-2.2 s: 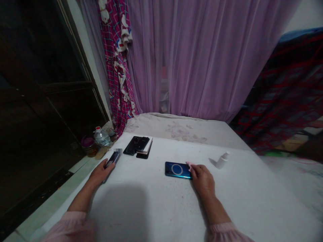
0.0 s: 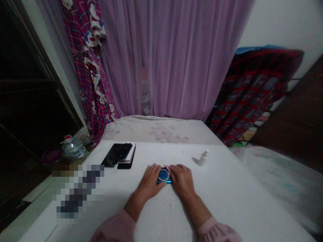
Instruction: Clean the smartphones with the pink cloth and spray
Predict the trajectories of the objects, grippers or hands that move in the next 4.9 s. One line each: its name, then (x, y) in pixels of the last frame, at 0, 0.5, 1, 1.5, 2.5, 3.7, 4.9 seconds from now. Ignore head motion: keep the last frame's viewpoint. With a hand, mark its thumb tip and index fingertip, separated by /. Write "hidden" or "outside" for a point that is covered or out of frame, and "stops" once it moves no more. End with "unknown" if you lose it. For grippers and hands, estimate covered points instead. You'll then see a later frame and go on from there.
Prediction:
pink cloth: (168, 169) (165, 168) (165, 168) (166, 168) (176, 171) (180, 175) (177, 177)
right hand: (171, 171)/(167, 167) (168, 169)/(166, 168) (167, 169)/(165, 168) (168, 169)/(166, 168) (178, 171)/(175, 169) (181, 178)/(178, 174) (179, 183)/(176, 177)

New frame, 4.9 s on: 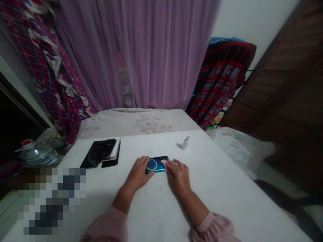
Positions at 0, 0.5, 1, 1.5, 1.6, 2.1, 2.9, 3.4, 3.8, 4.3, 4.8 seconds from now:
blue smartphone with white ring: (156, 165) (157, 164) (157, 164) (156, 165) (156, 165) (156, 164) (154, 165) (151, 156) (147, 163) (159, 170) (219, 145)
left hand: (152, 172)/(151, 158) (152, 172)/(151, 158) (151, 172)/(151, 158) (151, 172)/(151, 160) (151, 172)/(151, 160) (152, 172)/(151, 159) (146, 175)/(145, 162) (139, 158)/(139, 159) (135, 156)/(134, 164) (144, 158)/(144, 164) (145, 161)/(144, 161)
right hand: (167, 168)/(163, 163) (164, 169)/(162, 165) (166, 169)/(163, 165) (168, 164)/(165, 160) (166, 160)/(164, 157) (167, 167)/(163, 164) (165, 169)/(162, 165) (171, 166)/(168, 164) (174, 164)/(170, 159) (172, 166)/(170, 170) (226, 152)/(224, 151)

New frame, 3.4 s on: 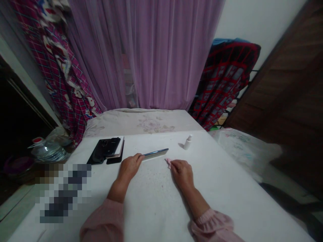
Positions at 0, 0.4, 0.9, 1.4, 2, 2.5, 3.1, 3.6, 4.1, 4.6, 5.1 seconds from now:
blue smartphone with white ring: (153, 155) (150, 160) (161, 167) (221, 145) (202, 143) (201, 142) stops
black smartphone: (98, 153) (98, 153) (98, 153) (98, 153) (98, 153) (98, 153) (98, 153) (98, 153) (98, 153) (96, 154) (94, 143)
left hand: (142, 157)/(142, 158) (138, 154)/(137, 162) (147, 156)/(147, 162) (148, 159)/(147, 159) (147, 159)/(146, 159) (147, 159)/(146, 158) (146, 161)/(146, 160) (129, 162)/(129, 165) (100, 164)/(94, 155) (100, 160)/(89, 156) (94, 151)/(87, 147)
right hand: (173, 164)/(170, 163) (176, 162)/(172, 158) (174, 164)/(172, 168) (229, 152)/(227, 151) (208, 149)/(205, 144) (206, 148)/(204, 146) (180, 164)/(177, 157) (178, 162)/(174, 159) (177, 162)/(173, 161) stops

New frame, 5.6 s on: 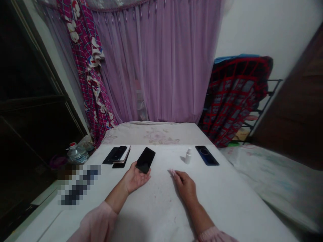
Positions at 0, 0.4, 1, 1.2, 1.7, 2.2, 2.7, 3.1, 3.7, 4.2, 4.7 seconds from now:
pink cloth: (172, 173) (171, 172) (173, 169) (173, 169) (173, 163) (172, 158) stops
small white spray bottle: (188, 157) (188, 157) (188, 157) (190, 156) (194, 158) (190, 159) (186, 159) (186, 159) (186, 159) (187, 159) (181, 169)
left hand: (139, 161)/(148, 165) (144, 171)/(144, 180) (165, 181)/(170, 179) (166, 182)/(171, 177) (171, 164)/(175, 165) (167, 173)/(173, 167) (165, 182)/(172, 175) (165, 182)/(172, 175) (165, 182)/(171, 176) (165, 182)/(171, 176) (180, 174)/(183, 174)
right hand: (175, 173)/(173, 172) (175, 173)/(172, 172) (188, 157)/(195, 148) (187, 155)/(193, 146) (190, 159)/(196, 151) (186, 161)/(192, 152) (181, 158)/(186, 151) (182, 158)/(185, 151) (183, 158)/(186, 150) (183, 158)/(188, 149) (183, 160)/(184, 151)

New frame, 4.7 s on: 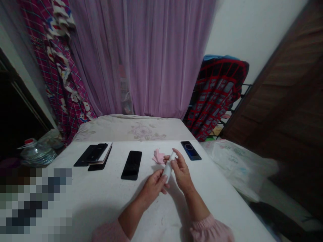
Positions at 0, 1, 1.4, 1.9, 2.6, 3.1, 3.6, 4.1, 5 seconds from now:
small white spray bottle: (169, 168) (161, 168) (160, 169) (161, 170) (162, 170) (163, 171) (164, 175) (168, 171) (175, 165)
left hand: (169, 174)/(170, 173) (161, 173)/(161, 175) (160, 175)/(161, 169) (160, 175)/(161, 171) (162, 174)/(160, 179) (163, 176)/(164, 172) (162, 175)/(168, 182) (165, 180)/(168, 172) (173, 183)/(176, 174)
right hand: (172, 160)/(172, 149) (167, 162)/(164, 161) (169, 160)/(165, 159) (170, 161)/(166, 159) (172, 164)/(168, 156) (168, 169)/(165, 166) (167, 172)/(162, 162) (163, 170)/(165, 165) (171, 164)/(174, 155)

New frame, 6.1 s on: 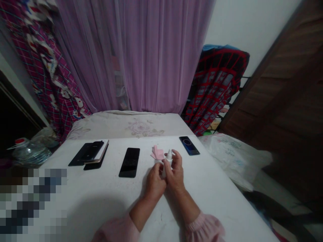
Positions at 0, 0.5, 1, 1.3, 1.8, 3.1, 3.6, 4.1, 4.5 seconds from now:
pink cloth: (157, 153) (157, 153) (157, 153) (157, 153) (157, 153) (157, 153) (157, 153) (156, 154) (139, 171)
small white spray bottle: (168, 161) (173, 159) (174, 154) (177, 153) (176, 154) (182, 146) (179, 148) (178, 151) (178, 151)
left hand: (167, 174)/(164, 169) (151, 171)/(154, 166) (142, 166)/(145, 163) (141, 167)/(144, 163) (141, 167)/(143, 163) (121, 169)/(120, 164) (122, 169)/(123, 165) (121, 169)/(123, 164) (133, 171)/(136, 168)
right hand: (165, 161)/(171, 151) (170, 155)/(173, 148) (171, 154)/(173, 149) (174, 154)/(176, 147) (173, 155)/(174, 148) (179, 143)/(186, 136) (174, 149)/(183, 141) (159, 158)/(159, 156) (152, 170)/(147, 165)

